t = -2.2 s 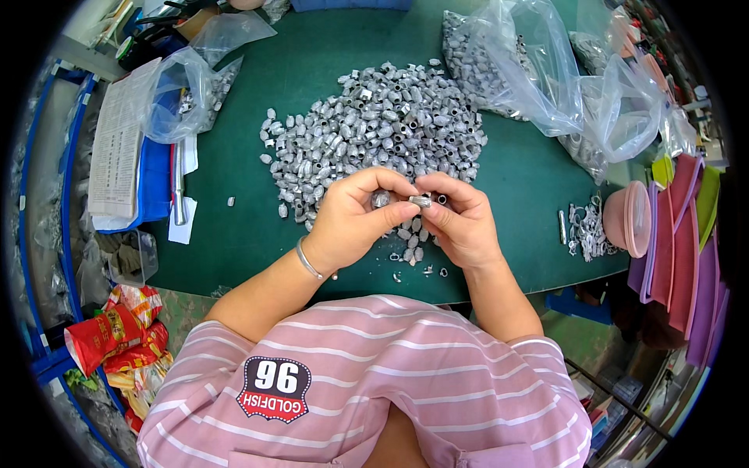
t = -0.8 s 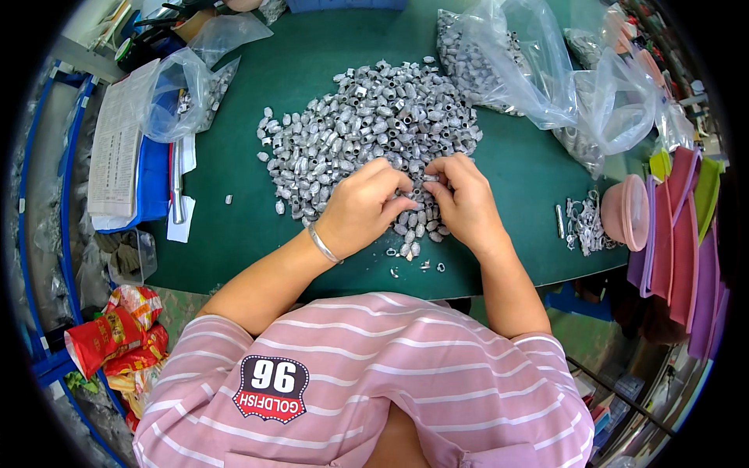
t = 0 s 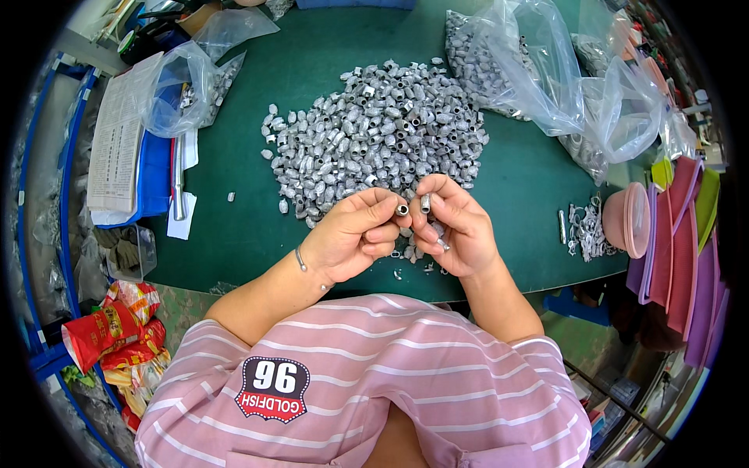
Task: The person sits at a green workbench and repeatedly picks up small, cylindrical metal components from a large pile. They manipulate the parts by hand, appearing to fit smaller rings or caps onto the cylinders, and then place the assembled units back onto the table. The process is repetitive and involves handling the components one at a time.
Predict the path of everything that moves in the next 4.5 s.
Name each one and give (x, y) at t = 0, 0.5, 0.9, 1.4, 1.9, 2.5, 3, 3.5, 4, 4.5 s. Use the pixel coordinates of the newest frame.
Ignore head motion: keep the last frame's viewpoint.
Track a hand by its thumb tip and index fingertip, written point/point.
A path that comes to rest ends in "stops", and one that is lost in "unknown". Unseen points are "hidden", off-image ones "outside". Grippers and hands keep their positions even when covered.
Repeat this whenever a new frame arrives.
small gray metal bead: hidden hidden (424, 181) (439, 191) hidden hidden hidden hidden hidden hidden
small gray metal bead: hidden hidden hidden hidden hidden hidden hidden hidden (402, 200) (424, 199)
handful of gray metal beads: hidden hidden hidden hidden hidden (348, 204) (347, 242) (332, 221) (340, 230) (348, 239)
handful of gray metal beads: (441, 240) (449, 233) (454, 228) (461, 222) hidden hidden (429, 232) (447, 220) (445, 228) (442, 236)
left hand: (387, 199)/(400, 201) (393, 178)/(391, 167) (391, 184)/(391, 172) (388, 190)/(389, 179) (376, 199)/(382, 187) (374, 204)/(371, 188) (365, 197)/(382, 196) (333, 191)/(351, 187) (380, 206)/(387, 192) (376, 192)/(390, 194)
right hand: (441, 195)/(425, 192) (423, 174)/(433, 171) (425, 192)/(429, 179) (452, 192)/(440, 178) (405, 175)/(420, 171) (402, 203)/(403, 187) (420, 196)/(405, 192) (438, 187)/(428, 194) (407, 209)/(407, 197) (431, 198)/(423, 182)

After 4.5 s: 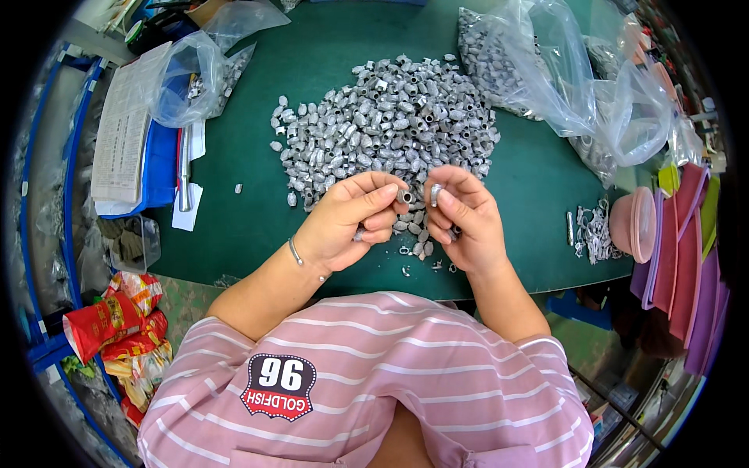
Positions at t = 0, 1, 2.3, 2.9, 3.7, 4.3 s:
small gray metal bead: hidden hidden hidden (412, 191) (422, 209) hidden
handful of gray metal beads: (358, 234) hidden hidden (359, 195) (362, 233) hidden
handful of gray metal beads: (453, 233) hidden (457, 211) (452, 219) (444, 230) hidden
left hand: (388, 187)/(402, 189) (391, 175)/(386, 163) (390, 170)/(392, 160) (387, 205)/(388, 191) (379, 193)/(398, 193) (386, 195)/(384, 181)
right hand: (443, 194)/(435, 179) (419, 171)/(430, 164) (444, 182)/(431, 178) (414, 200)/(415, 185) (438, 201)/(422, 195) (437, 189)/(425, 175)

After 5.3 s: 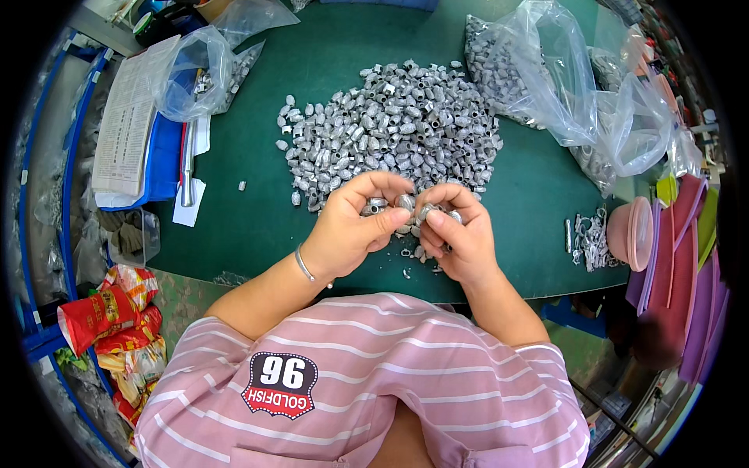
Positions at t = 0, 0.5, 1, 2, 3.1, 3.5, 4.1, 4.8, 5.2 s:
handful of gray metal beads: (374, 206) (360, 240) (358, 230) (354, 209) hidden hidden (383, 215) (362, 208) (368, 217)
handful of gray metal beads: (452, 220) (442, 238) hidden hidden hidden hidden (459, 234) (456, 227) (453, 229)
left hand: (402, 212)/(408, 193) (382, 196)/(398, 199) (384, 197)/(378, 193) (388, 216)/(391, 201) (396, 216)/(387, 209) (392, 226)/(387, 219) (406, 220)/(398, 213) (392, 218)/(397, 201) (393, 214)/(396, 198)
right hand: (433, 217)/(427, 198) (441, 204)/(428, 203) (426, 202)/(431, 191) (420, 216)/(420, 202) (422, 204)/(428, 202) (418, 210)/(427, 209) (456, 203)/(441, 187) (455, 201)/(444, 193) (410, 216)/(415, 202)

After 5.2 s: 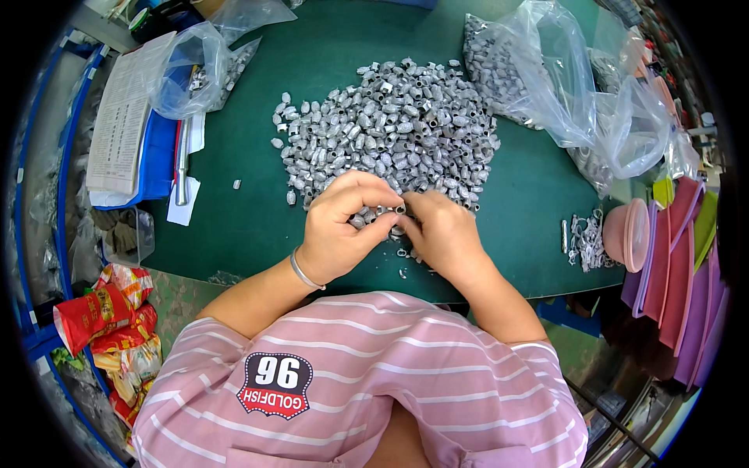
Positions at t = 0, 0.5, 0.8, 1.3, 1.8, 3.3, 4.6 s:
small gray metal bead: (400, 209) (386, 194) (389, 198) hidden hidden hidden hidden
small gray metal bead: hidden (405, 216) (429, 215) (428, 211) hidden hidden hidden
handful of gray metal beads: (365, 216) (349, 201) (349, 231) (371, 206) (407, 213) hidden hidden
left hand: (391, 214)/(394, 198) (377, 202)/(386, 183) (375, 201)/(386, 181) (374, 161)/(387, 174) (429, 207)/(428, 196) (392, 240)/(406, 227) (401, 238)/(415, 241)
right hand: (407, 215)/(412, 202) (404, 222)/(415, 210) (440, 201)/(428, 203) (436, 195)/(425, 199) (433, 187)/(411, 187) (447, 255)/(453, 243) (442, 254)/(435, 242)

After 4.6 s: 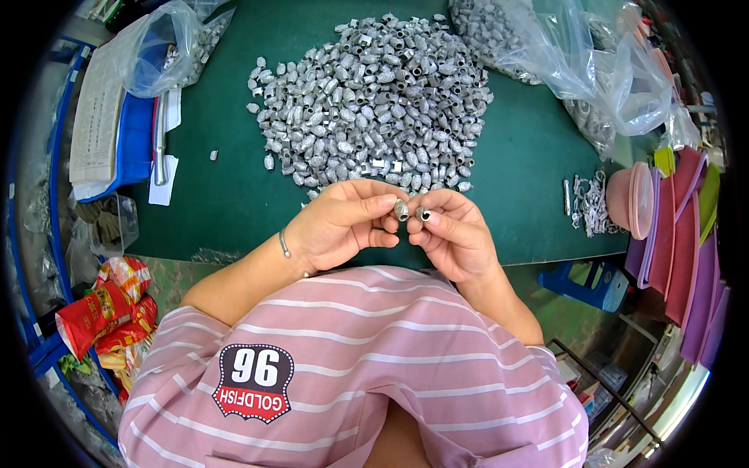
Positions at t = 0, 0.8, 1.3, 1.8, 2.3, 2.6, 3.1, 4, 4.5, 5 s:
small gray metal bead: (401, 211) (399, 190) (384, 191) hidden hidden hidden hidden hidden hidden hidden
small gray metal bead: (423, 214) (419, 208) (429, 197) hidden hidden hidden hidden hidden hidden hidden
small gray metal bead: hidden hidden hidden (446, 202) (442, 212) (444, 214) (434, 190) (426, 205) (422, 212) (430, 208)
small gray metal bead: hidden hidden hidden hidden hidden (406, 200) (370, 244) (365, 240) (401, 209) (402, 197)
left hand: (386, 196)/(403, 199) (388, 195)/(392, 159) (413, 208)/(416, 190) (398, 187)/(399, 181) (389, 196)/(393, 186) (404, 208)/(406, 196) (403, 191)/(399, 182) (360, 247)/(365, 237) (395, 218)/(395, 203) (382, 190)/(398, 195)
right hand: (434, 213)/(425, 200) (432, 211)/(436, 198) (437, 208)/(451, 191) (451, 211)/(453, 201) (440, 222)/(454, 185) (447, 223)/(447, 208) (442, 196)/(434, 178) (438, 209)/(438, 200) (424, 218)/(428, 206) (447, 197)/(432, 192)

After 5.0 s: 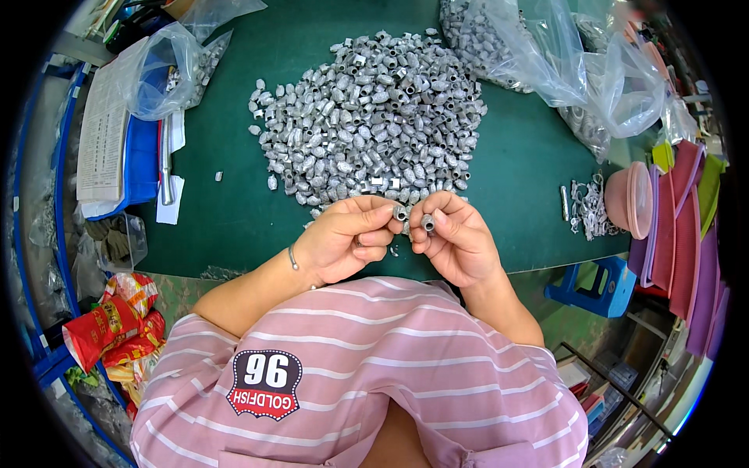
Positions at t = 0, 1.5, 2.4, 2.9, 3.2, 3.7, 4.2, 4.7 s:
left hand: (381, 206)/(396, 211) (402, 228)/(406, 214) (400, 214)/(393, 214) (408, 225)/(405, 217) (408, 229)/(406, 216) (396, 220)/(400, 205) (390, 197)/(385, 198) (402, 209)/(405, 200)
right hand: (444, 211)/(429, 207) (424, 230)/(427, 211) (435, 201)/(440, 201) (429, 209)/(431, 197) (430, 214)/(430, 202) (441, 202)/(428, 194) (429, 199)/(432, 205) (425, 220)/(429, 207)

